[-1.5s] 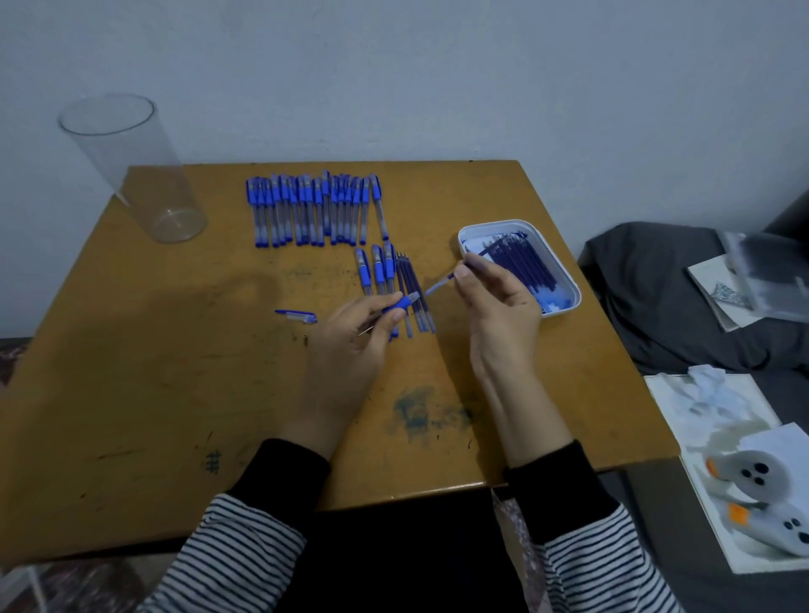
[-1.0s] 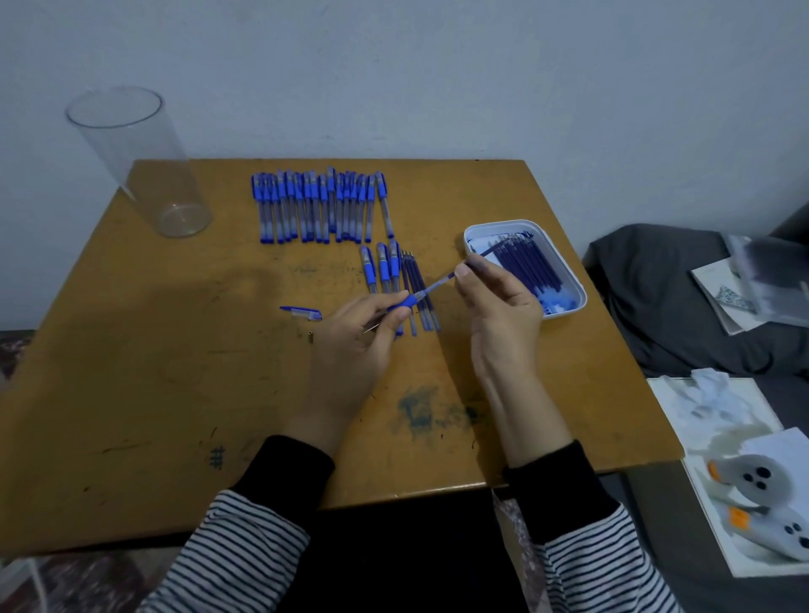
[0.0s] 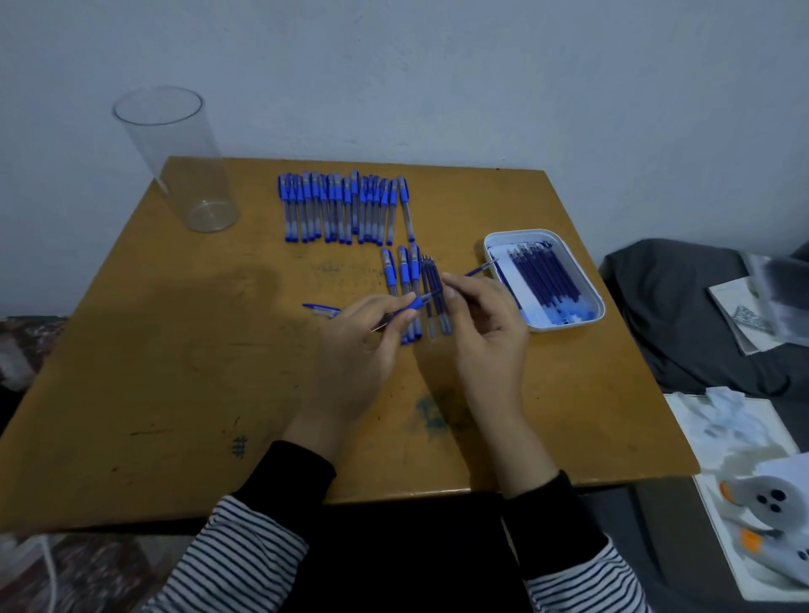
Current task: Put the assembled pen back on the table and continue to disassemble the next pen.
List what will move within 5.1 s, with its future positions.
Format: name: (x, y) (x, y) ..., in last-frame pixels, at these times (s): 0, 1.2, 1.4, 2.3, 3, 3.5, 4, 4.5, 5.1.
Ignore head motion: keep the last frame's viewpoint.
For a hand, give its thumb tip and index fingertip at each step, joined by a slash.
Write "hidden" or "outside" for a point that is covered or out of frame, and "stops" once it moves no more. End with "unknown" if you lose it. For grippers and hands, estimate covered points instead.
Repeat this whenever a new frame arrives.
clear pen barrel with blue grip: (397, 313) (293, 332) (278, 333) (278, 341) (286, 344) (285, 344) (291, 347) (294, 350) (273, 334)
blue ink refill: (455, 281) (304, 326) (290, 327) (290, 333) hidden hidden hidden hidden hidden
small metal pen tip: hidden (328, 337) (328, 337) (338, 306) (320, 327) (322, 325) (319, 333) (323, 336) (304, 312)
left hand: (405, 311)/(405, 294) (308, 328)/(308, 315) (289, 331)/(290, 315) (289, 338)/(291, 319) (298, 341)/(300, 328) (295, 342)/(296, 327) (301, 345)/(302, 331) (300, 346)/(304, 334) (278, 330)/(281, 320)
right hand: (450, 292)/(445, 275) (365, 318)/(354, 298) (347, 330)/(344, 317) (345, 309)/(344, 296) (327, 321)/(322, 321) (323, 332)/(320, 318) (322, 322)/(323, 325) (331, 333)/(325, 325) (330, 316)/(330, 298)

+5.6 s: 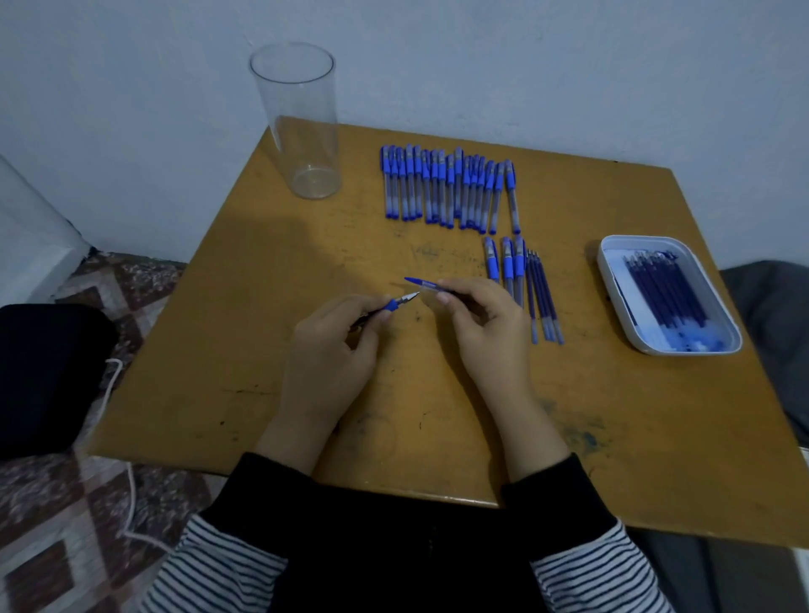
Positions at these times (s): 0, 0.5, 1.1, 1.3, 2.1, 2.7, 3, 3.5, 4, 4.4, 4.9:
clear pen barrel with blue grip: (373, 315) (381, 319) (378, 319) (376, 320) (377, 316) (478, 280) (493, 282) (490, 279) (496, 273) stops
clear pen cap with blue clip: (426, 286) (426, 296) (417, 292) (417, 293) (418, 286) (488, 233) (479, 252) (474, 253) (477, 246) stops
left hand: (380, 311)/(385, 299) (384, 317)/(390, 303) (380, 311)/(384, 303) (378, 311)/(384, 304) (383, 306)/(388, 298) (422, 273)/(424, 252) (446, 274)/(438, 233) (447, 272)/(440, 231) (440, 239)/(437, 215) (444, 213)/(440, 188) (440, 214)/(438, 191)
right hand: (445, 293)/(440, 281) (457, 294)/(447, 282) (431, 298)/(436, 281) (430, 300)/(435, 291) (428, 300)/(436, 280) (487, 223)/(489, 219) (473, 228)/(476, 223) (463, 235)/(465, 228) (517, 204)/(513, 194) (507, 202)/(513, 191) (519, 211)/(524, 204)

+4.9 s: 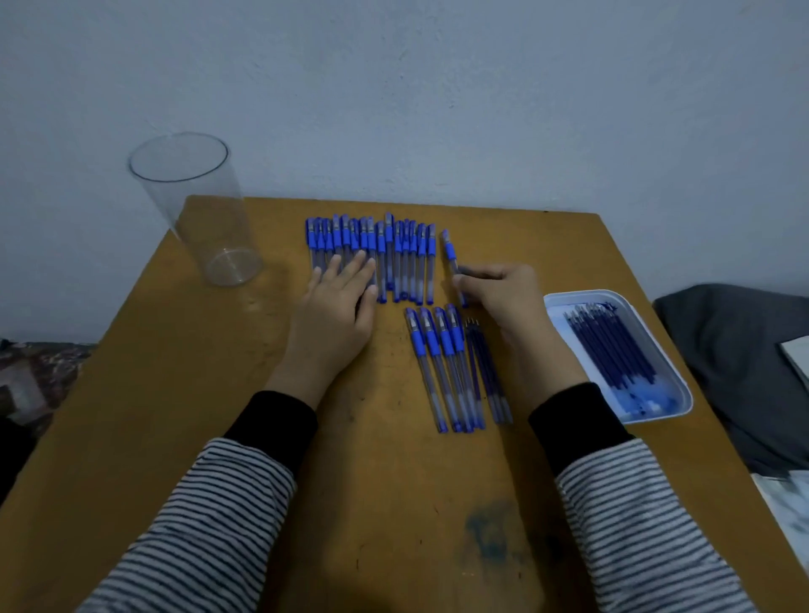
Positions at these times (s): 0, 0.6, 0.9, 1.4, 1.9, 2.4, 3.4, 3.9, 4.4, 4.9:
clear pen barrel with blue grip: (455, 269) (384, 360) (330, 389) (352, 427) (353, 433) (351, 429) (298, 405) (305, 406) (334, 421) (338, 425)
clear pen cap with blue clip: (447, 241) (372, 299) (342, 326) (390, 392) (397, 397) (404, 396) (373, 417) (364, 416) (368, 438) (368, 438)
small metal pen tip: hidden hidden hidden hidden hidden hidden (340, 366) (348, 371) (375, 399) (384, 403)
left hand: (368, 291)/(366, 264) (365, 329)/(364, 288) (333, 368)/(327, 323) (365, 422)/(372, 394) (376, 427)/(380, 401) (364, 427)/(380, 391) (313, 399)/(312, 369) (319, 401)/(318, 373) (346, 418)/(352, 392) (344, 421)/(357, 396)
right hand: (453, 278)/(457, 269) (392, 389)/(392, 360) (395, 393)/(391, 367) (391, 395)/(402, 371) (400, 396)/(416, 395) (411, 391)/(421, 382) (372, 413)/(373, 401) (370, 412)/(377, 398) (387, 400)/(388, 384) (386, 407)/(377, 401)

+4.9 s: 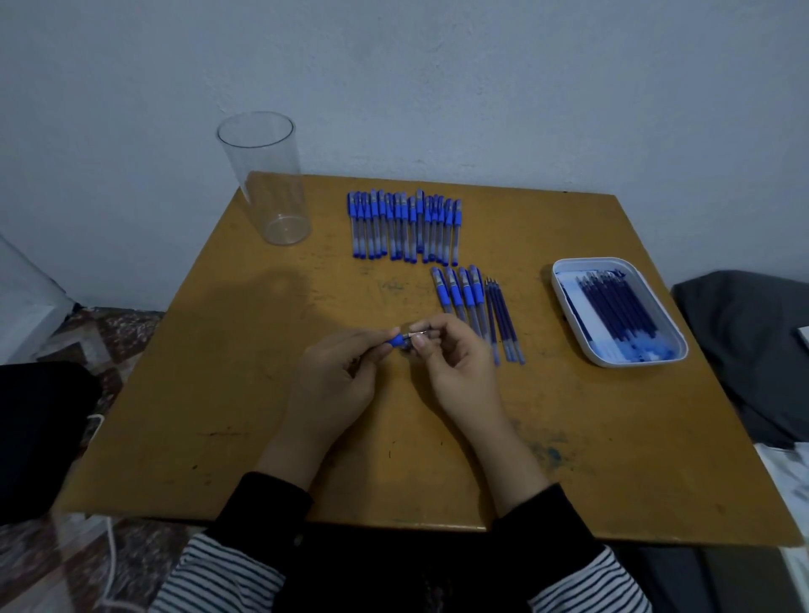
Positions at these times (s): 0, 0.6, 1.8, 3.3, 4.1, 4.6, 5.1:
clear pen barrel with blue grip: (377, 349) (378, 347) (381, 349) (356, 340) (361, 344) (375, 347) (373, 339)
small metal pen tip: (415, 334) (421, 330) (418, 339) (410, 354) (407, 357) stops
blue ink refill: hidden hidden hidden (384, 326) (390, 332) (415, 335) (439, 318)
left hand: (382, 345)/(392, 327) (385, 345)/(393, 325) (387, 350)/(394, 334) (361, 337)/(372, 321) (368, 342)/(378, 326) (382, 348)/(393, 333) (383, 340)/(393, 325)
right hand: (416, 338)/(409, 330) (412, 333)/(409, 332) (416, 337)/(414, 333) (414, 358)/(407, 347) (415, 353)/(411, 338) (439, 327)/(432, 314) (472, 311)/(473, 298)

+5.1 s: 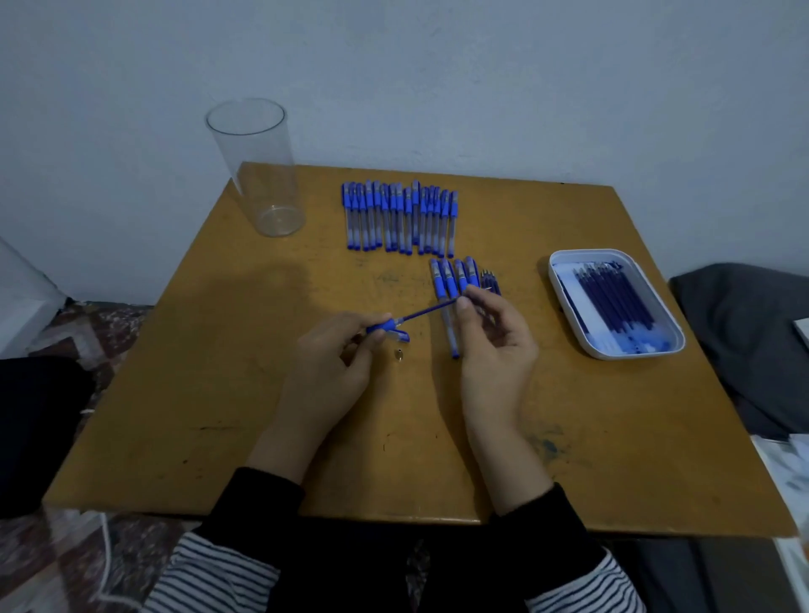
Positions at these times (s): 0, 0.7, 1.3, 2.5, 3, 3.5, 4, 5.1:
clear pen barrel with blue grip: (367, 331) (390, 277) (392, 278) (500, 332) (502, 333) (504, 334) (500, 332) (493, 330)
blue ink refill: (432, 308) (524, 313) (514, 321) (509, 312) stops
blue ink refill: hidden hidden hidden (575, 307) (576, 306) (582, 297) (589, 286) (563, 294)
left hand: (377, 332)/(387, 317) (401, 276)/(408, 261) (400, 277)/(408, 262) (521, 330)/(527, 307) (522, 331)/(530, 305) (522, 332)/(532, 307) (520, 331)/(526, 306) (513, 328)/(510, 304)
right hand: (467, 303)/(468, 289) (522, 274)/(507, 259) (501, 281)/(493, 271) (586, 312)/(576, 307) (594, 316)/(582, 305) (596, 310)/(583, 301) (584, 295)/(590, 278) (554, 308)/(575, 280)

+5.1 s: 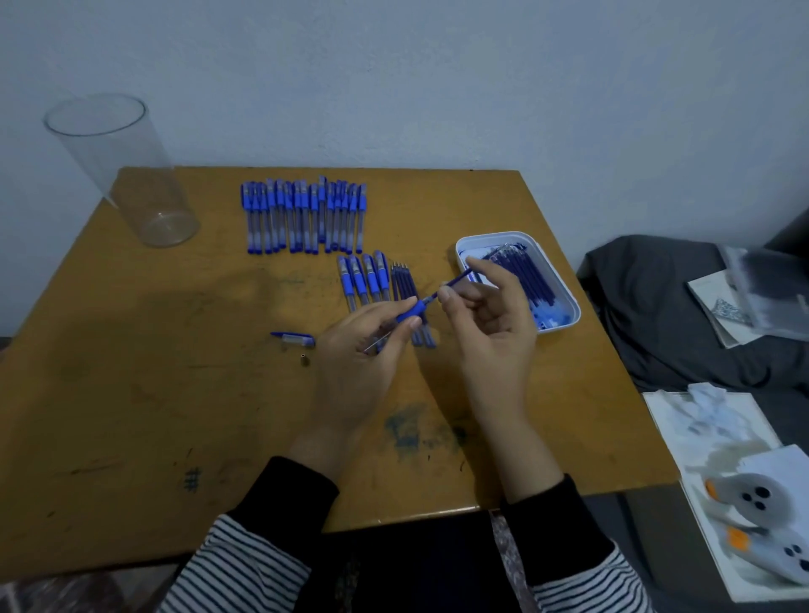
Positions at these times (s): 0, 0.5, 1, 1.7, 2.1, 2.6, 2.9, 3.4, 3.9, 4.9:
clear pen barrel with blue grip: (393, 324) (362, 328) (298, 340) (236, 357) (233, 359) (237, 362) (244, 365) (246, 373) (249, 373) (253, 376)
small metal pen tip: (305, 360) hidden hidden (304, 357) (303, 355) (303, 330) (291, 340) (290, 351) (297, 351) (297, 360)
blue ink refill: (454, 281) (403, 300) (322, 326) (254, 348) (252, 348) (256, 351) hidden hidden hidden hidden
left hand: (413, 320)/(408, 295) (379, 327)/(373, 300) (315, 338)/(312, 318) (252, 353)/(251, 331) (250, 355)/(248, 333) (253, 360)/(252, 338) (259, 364)/(259, 342) (265, 369)/(263, 349) (269, 372)/(268, 350) (272, 374)/(268, 354)
right hand: (446, 295)/(464, 265) (422, 298)/(418, 280) (354, 322)/(348, 296) (301, 364)/(306, 346) (300, 363)/(301, 351) (306, 338)/(303, 322) (296, 348)/(287, 329) (293, 350)/(288, 342) (286, 361)/(290, 333) (296, 363)/(288, 347)

